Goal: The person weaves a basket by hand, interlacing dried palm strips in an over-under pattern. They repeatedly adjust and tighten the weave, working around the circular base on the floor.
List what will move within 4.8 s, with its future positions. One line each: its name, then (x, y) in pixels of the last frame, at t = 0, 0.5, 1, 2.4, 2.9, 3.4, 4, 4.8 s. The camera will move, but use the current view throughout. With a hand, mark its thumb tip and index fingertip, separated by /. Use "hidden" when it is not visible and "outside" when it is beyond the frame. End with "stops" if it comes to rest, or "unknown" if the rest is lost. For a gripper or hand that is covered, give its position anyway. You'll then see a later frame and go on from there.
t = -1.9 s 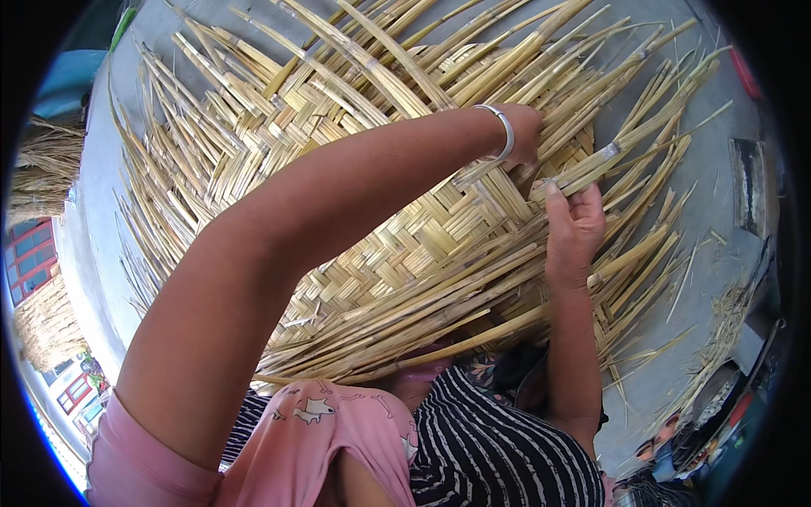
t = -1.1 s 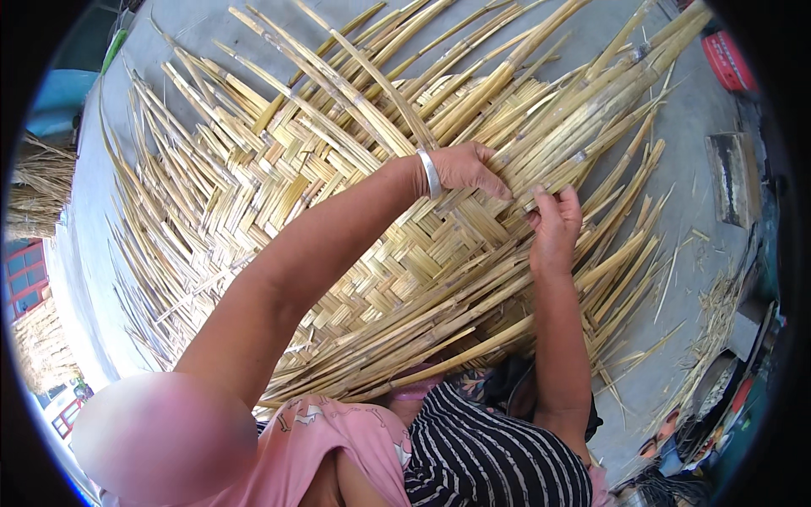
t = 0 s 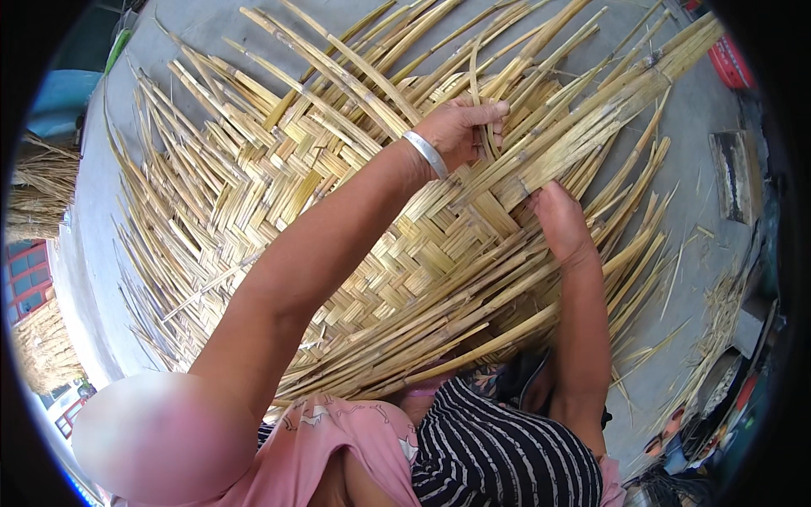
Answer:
bundle of loose dried palm strips: (421, 324) (421, 324) (421, 324) (417, 355) (416, 340) (352, 294) (293, 305) (305, 307)
left hand: (502, 102)/(502, 116) (453, 123)/(444, 129) (467, 122)/(460, 116) (396, 404)/(399, 341) (381, 377)/(382, 331) (297, 361)/(294, 335) (227, 402)/(220, 372) (274, 362)/(259, 345)
right hand: (546, 173)/(523, 163) (536, 165)/(536, 162) (534, 208)/(536, 198) (544, 299)/(563, 282) (545, 299)/(544, 289) (468, 296)/(448, 279) (442, 306)/(440, 299) (461, 287)/(460, 278)

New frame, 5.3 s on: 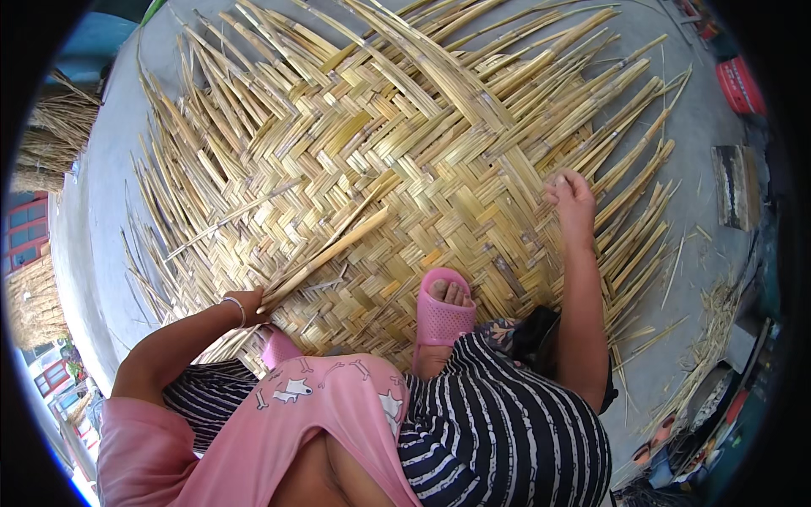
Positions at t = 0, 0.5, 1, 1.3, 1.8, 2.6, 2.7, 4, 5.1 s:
right hand: (561, 177)/(558, 171) (572, 133)/(574, 136) (565, 136)/(573, 144) (565, 133)/(570, 141) (511, 203)/(534, 181) (546, 189)/(565, 168) (555, 179)/(570, 162) (575, 135)/(573, 131) (573, 138)/(573, 142)

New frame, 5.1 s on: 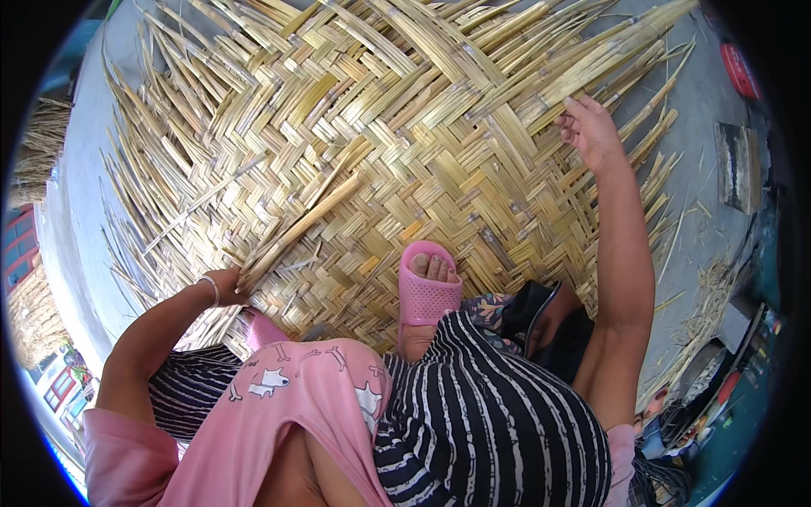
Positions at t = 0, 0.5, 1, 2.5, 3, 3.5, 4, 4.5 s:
right hand: (567, 97)/(566, 101) (557, 97)/(566, 108) (548, 112)/(562, 114) (558, 82)/(555, 78) (558, 72)/(558, 71) (569, 72)/(561, 70) (530, 54)/(521, 51) (524, 64)/(517, 70)

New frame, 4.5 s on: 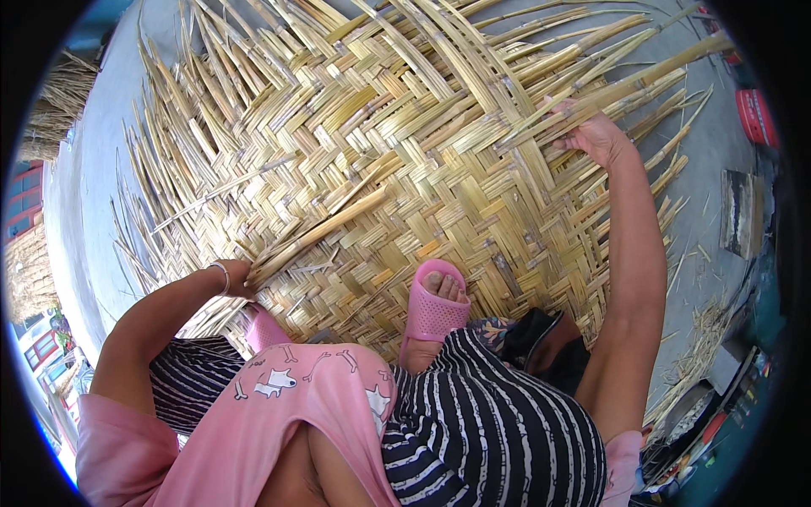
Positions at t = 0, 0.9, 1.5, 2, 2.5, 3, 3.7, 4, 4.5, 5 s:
bundle of loose dried palm strips: (303, 236) (288, 252) (288, 252) (288, 252) (288, 252) hidden hidden hidden hidden hidden
left hand: (252, 301)/(244, 279) (246, 279)/(247, 247) (400, 217)/(391, 198) (344, 187)/(337, 166) (355, 166)/(353, 145) (447, 55)/(456, 43) (495, 75)/(486, 61) (499, 81)/(489, 69) (518, 81)/(505, 71) (521, 75)/(510, 63)
right hand: (555, 104)/(547, 109) (589, 121)/(589, 118) (480, 72)/(484, 58) (542, 44)/(534, 48) (613, 121)/(603, 118) (642, 227)/(641, 221) (561, 278)/(591, 248) (560, 280)/(587, 250) (602, 176)/(596, 173) (618, 161)/(601, 156)

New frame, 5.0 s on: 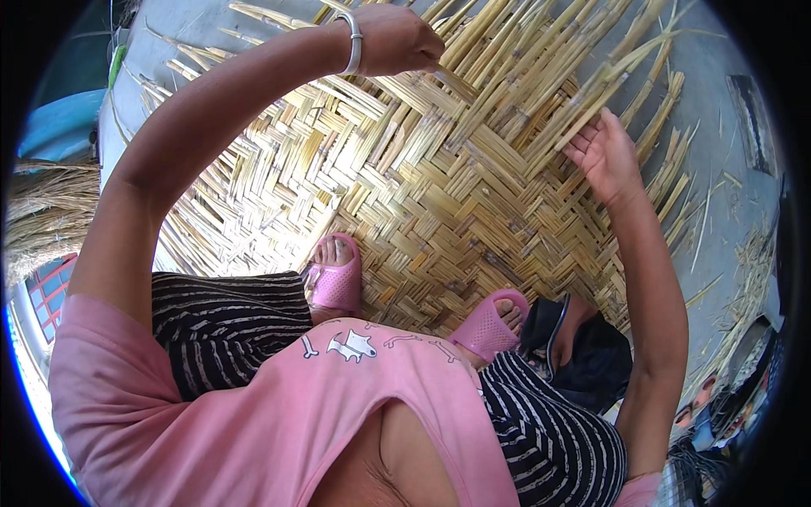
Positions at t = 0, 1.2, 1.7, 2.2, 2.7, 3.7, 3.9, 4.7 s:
left hand: (436, 65)/(421, 57) (477, 29)/(475, 16) (479, 21)/(468, 10) (542, 38)/(554, 22) (453, 88)/(448, 72) (451, 89)/(442, 79) (473, 75)/(463, 63) (517, 51)/(518, 42)
right hand: (595, 110)/(574, 109) (532, 135)/(535, 126) (528, 135)/(536, 126) (551, 129)/(564, 131) (578, 143)/(577, 142) (593, 114)/(584, 116) (594, 112)/(585, 114) (605, 118)/(594, 121)

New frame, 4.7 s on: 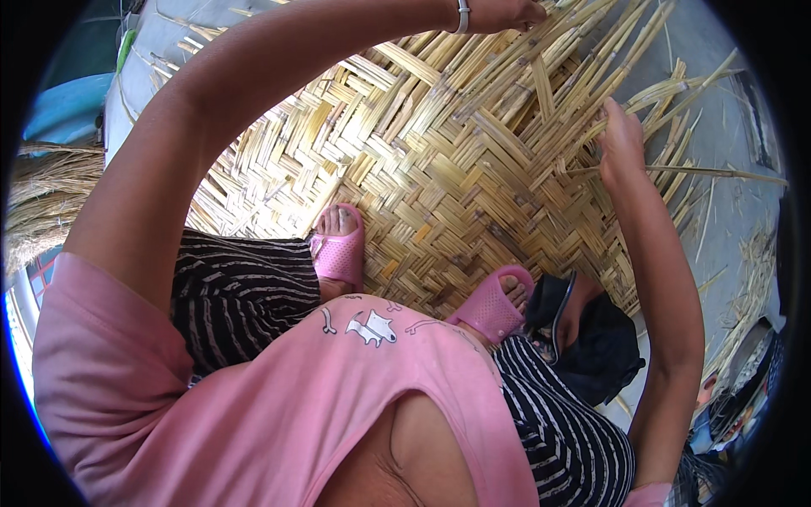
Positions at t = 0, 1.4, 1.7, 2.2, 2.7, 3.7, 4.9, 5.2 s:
left hand: (521, 27)/(522, 19) (554, 10)/(556, 4) (558, 14)/(562, 7) (552, 26)/(562, 25) (465, 51)/(464, 42) (454, 49)/(445, 40) (517, 21)/(525, 15) (521, 30)/(518, 26)
right hand: (608, 95)/(597, 99) (575, 95)/(561, 89) (565, 97)/(559, 90) (574, 113)/(566, 95) (586, 99)/(583, 100) (611, 117)/(611, 118) (529, 95)/(535, 99) (550, 101)/(553, 105)

